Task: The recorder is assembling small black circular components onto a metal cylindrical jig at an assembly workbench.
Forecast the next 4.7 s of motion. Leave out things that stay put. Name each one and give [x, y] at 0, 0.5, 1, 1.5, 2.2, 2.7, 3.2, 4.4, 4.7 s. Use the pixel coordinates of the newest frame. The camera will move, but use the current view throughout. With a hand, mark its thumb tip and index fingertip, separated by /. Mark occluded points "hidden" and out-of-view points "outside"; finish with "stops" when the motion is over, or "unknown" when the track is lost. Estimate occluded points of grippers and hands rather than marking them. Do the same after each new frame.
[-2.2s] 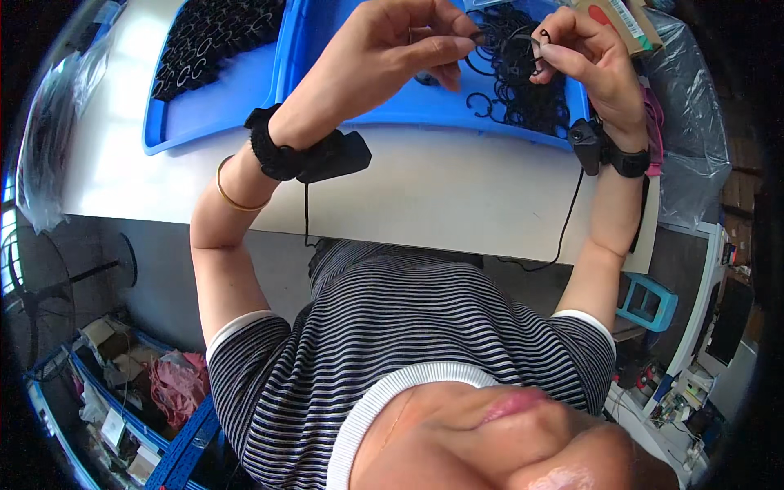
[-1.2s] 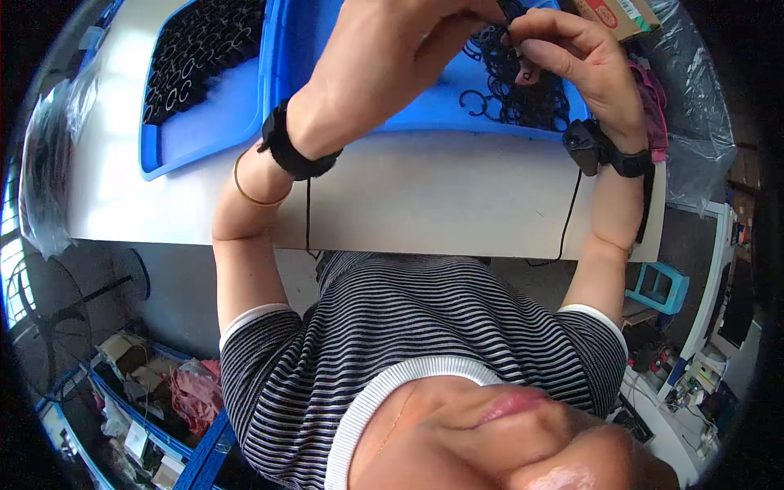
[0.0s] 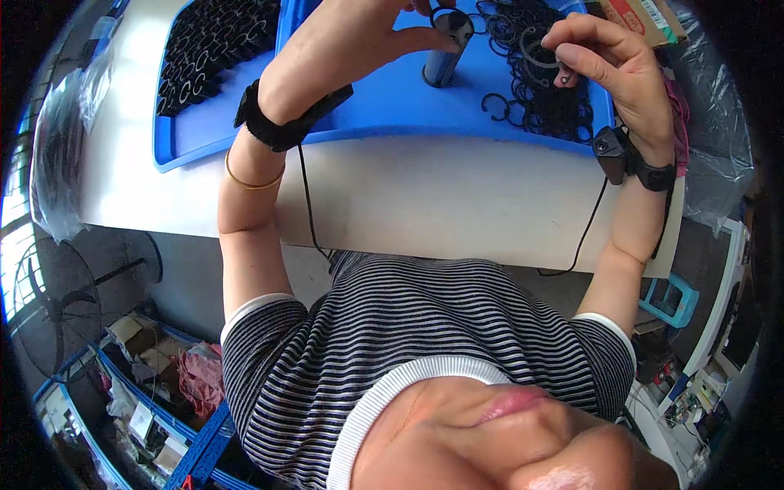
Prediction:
black C-shaped retaining ring: [448, 22] [452, 25] [453, 24] [454, 26] hidden hidden [499, 59] [493, 77] [492, 74]
black C-shaped retaining ring: [540, 48] [536, 51] [534, 52] [531, 55] [543, 56] [542, 59] [538, 70] [523, 87] [523, 90]
left hand: [449, 45]/outside [450, 46]/[463, 2] [453, 44]/[465, 8] [451, 49]/[465, 11] [441, 34]/outside [501, 55]/[494, 39] [490, 37]/[490, 33] [468, 72]/[479, 57] [487, 92]/[508, 33]
right hand: [570, 53]/[552, 39] [561, 57]/[545, 46] [559, 59]/[542, 48] [555, 58]/[540, 50] [539, 54]/[530, 28] [543, 64]/[541, 31] [550, 65]/[535, 50] [526, 67]/[521, 75] [524, 72]/[513, 69]

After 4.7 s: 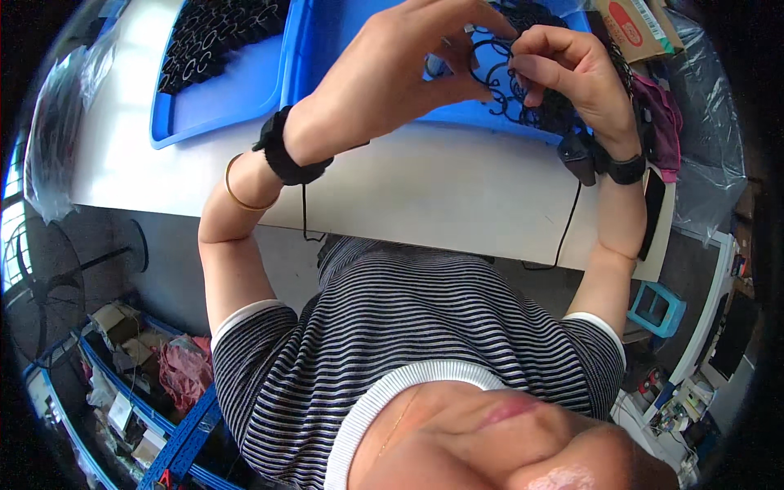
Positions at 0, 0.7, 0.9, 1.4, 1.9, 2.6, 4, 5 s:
black C-shaped retaining ring: [490, 61] [457, 17] [458, 16] [458, 16] hidden hidden hidden hidden
black C-shaped retaining ring: [518, 81] [544, 67] [542, 67] [539, 69] [539, 63] [515, 60] hidden hidden
left hand: [485, 74]/[508, 21] [457, 31]/outside [454, 27]/outside [451, 28]/outside [436, 20]/outside [475, 48]/[484, 36] [455, 27]/outside [383, 36]/outside
right hand: [520, 63]/[510, 62] [552, 48]/[540, 51] [550, 47]/[538, 51] [543, 56]/[532, 49] [538, 49]/[531, 37] [524, 61]/[517, 32] [535, 46]/[522, 25] [590, 17]/[580, 6]

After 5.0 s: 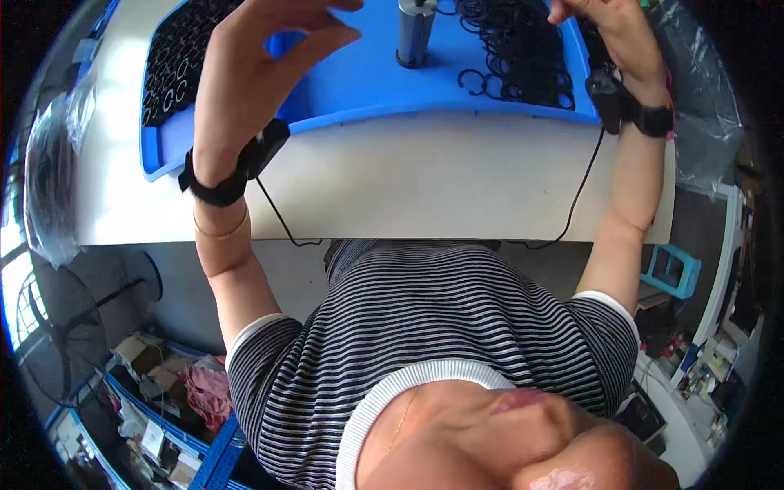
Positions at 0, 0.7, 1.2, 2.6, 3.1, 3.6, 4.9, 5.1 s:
left hand: [337, 38]/outside [294, 53]/[296, 33] [298, 59]/[303, 39] [306, 61]/[311, 38] [302, 66]/[308, 43] [303, 67]/[309, 43] [311, 69]/[319, 44] [317, 65]/[324, 42]
right hand: outside [520, 83]/[510, 58] [557, 97]/[556, 60] [561, 29]/[574, 32] [549, 88]/[546, 79] [538, 87]/[532, 52] [551, 24]/[550, 24] [548, 34]/[544, 34]

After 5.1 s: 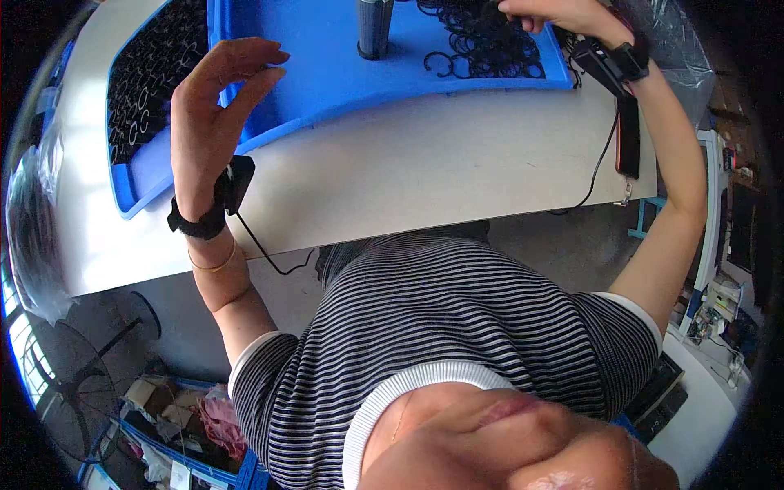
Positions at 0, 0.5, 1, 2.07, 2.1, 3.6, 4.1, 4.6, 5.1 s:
bunch of black retaining rings: hidden hidden [483, 7] [480, 27] [479, 28] [489, 16] stops
left hand: [272, 73]/[275, 48] [298, 98]/[310, 44] [468, 35]/outside [459, 26]/[464, 18] [458, 25]/[465, 18] [468, 17]/[479, 25] [474, 14]/[480, 30] [465, 13]/[476, 33] [460, 3]/[472, 32]
right hand: [502, 5]/[498, 5] outside outside [504, 8]/outside [504, 8]/outside [509, 0]/outside [504, 13]/outside [508, 9]/outside [514, 10]/outside

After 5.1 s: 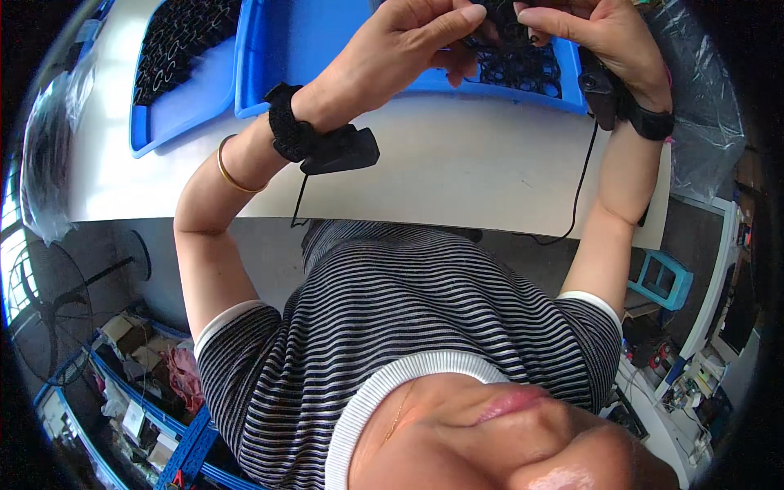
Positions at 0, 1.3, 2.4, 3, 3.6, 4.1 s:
bunch of black retaining rings: [496, 27] [483, 45] [481, 45] [472, 44] [466, 44] [462, 43]
left hand: [472, 6]/[483, 37] outside/[488, 40] [468, 25]/[485, 40] [465, 22]/[479, 40] [452, 11]/[469, 36] [450, 10]/[464, 38]
right hand: [525, 19]/outside [510, 36]/[493, 10] [507, 39]/[492, 16] [513, 31]/[499, 13] [518, 28]/[499, 8] [519, 24]/[500, 3]

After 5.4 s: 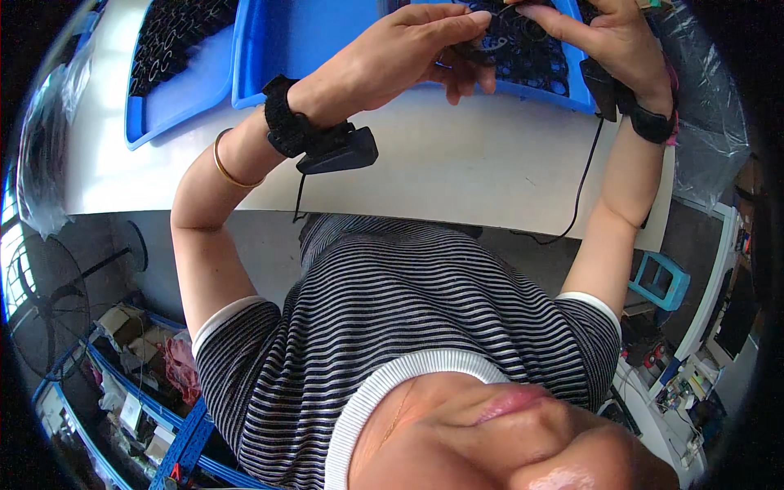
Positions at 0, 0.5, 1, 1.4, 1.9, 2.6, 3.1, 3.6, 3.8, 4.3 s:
left hand: [471, 9]/[482, 44] [465, 6]/[471, 43] [470, 4]/[484, 40] [465, 2]/[479, 35] [477, 2]/[484, 45] outside/[477, 37] outside/[472, 35] outside/[457, 34] outside/[457, 34] outside/[492, 31]
right hand: [534, 13]/outside [540, 35]/[527, 22] [539, 45]/[526, 31] [536, 51]/[521, 36] [529, 45]/[522, 27] [514, 39]/[514, 15] [512, 27]/[513, 7] [516, 29]/[520, 10] [515, 26]/[516, 8] [510, 26]/[513, 9]

